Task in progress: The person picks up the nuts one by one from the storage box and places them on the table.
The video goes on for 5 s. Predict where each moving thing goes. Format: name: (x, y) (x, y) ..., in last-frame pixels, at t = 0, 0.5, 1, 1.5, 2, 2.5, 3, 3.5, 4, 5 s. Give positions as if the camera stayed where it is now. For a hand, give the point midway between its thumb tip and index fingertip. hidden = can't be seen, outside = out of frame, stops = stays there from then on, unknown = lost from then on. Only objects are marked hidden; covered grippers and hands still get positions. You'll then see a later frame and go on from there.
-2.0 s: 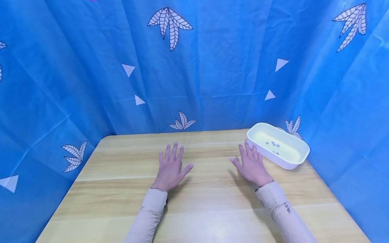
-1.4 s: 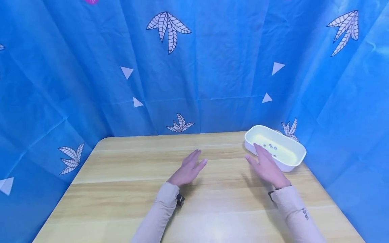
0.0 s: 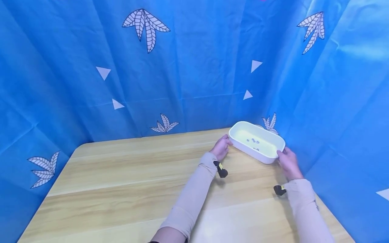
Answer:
white plastic storage box: (257, 142) (256, 142) (249, 144) (238, 147) (229, 151) (224, 155) (223, 156) (220, 159) stops
left hand: (228, 140) (230, 139) (222, 143) (211, 152) (203, 162) (192, 165) (197, 161) (194, 165) stops
right hand: (281, 148) (277, 148) (271, 149) (261, 149) (252, 150) (247, 150) (245, 149) (241, 151) (243, 145) (242, 144)

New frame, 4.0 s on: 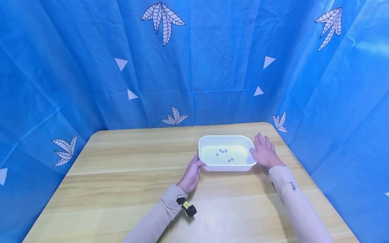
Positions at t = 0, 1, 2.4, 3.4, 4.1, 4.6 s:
left hand: (202, 157) (201, 156) (196, 155) (176, 145) (197, 144) (211, 150)

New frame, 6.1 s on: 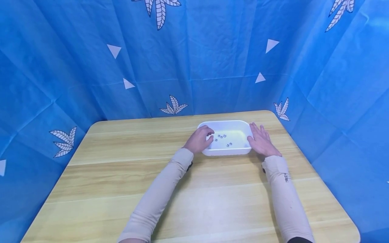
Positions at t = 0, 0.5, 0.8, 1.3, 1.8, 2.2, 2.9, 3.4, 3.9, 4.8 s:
small metal nut: (216, 140) (216, 140) hidden hidden hidden hidden hidden hidden (222, 139) (203, 134)
left hand: (211, 136) (214, 136) (216, 137) (216, 139) (216, 141) (215, 140) (216, 141) (218, 143) (220, 139) (200, 135)

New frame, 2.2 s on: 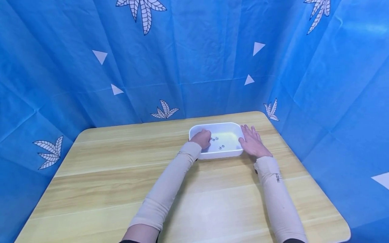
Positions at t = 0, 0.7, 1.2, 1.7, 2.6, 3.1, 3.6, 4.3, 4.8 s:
small metal nut: hidden hidden hidden (213, 141) (193, 137) (187, 138) (177, 141) (167, 146) (163, 149)
left hand: (207, 143) (208, 144) (209, 145) (211, 141) (191, 139) (184, 139) (173, 141) (163, 146) (159, 150)

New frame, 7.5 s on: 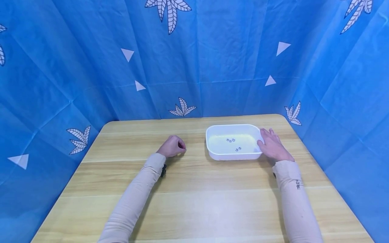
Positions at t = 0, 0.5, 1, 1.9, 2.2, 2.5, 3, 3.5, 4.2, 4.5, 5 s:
left hand: (183, 151) (183, 151) (185, 146) (214, 139) (223, 143) (225, 145) (230, 148) (234, 149) (235, 151) (235, 151) (231, 152)

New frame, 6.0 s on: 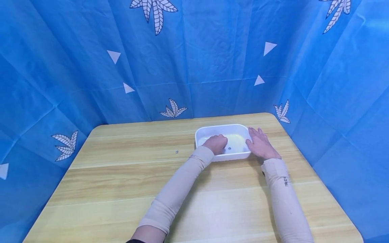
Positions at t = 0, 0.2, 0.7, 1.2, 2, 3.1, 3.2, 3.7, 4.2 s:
small metal nut: hidden hidden (224, 148) (221, 146) (216, 145) (208, 143) (207, 143) (203, 142) (201, 140)
left hand: (220, 150) (220, 151) (222, 149) (218, 148) (214, 146) (206, 145) (205, 144) (201, 143) (198, 141)

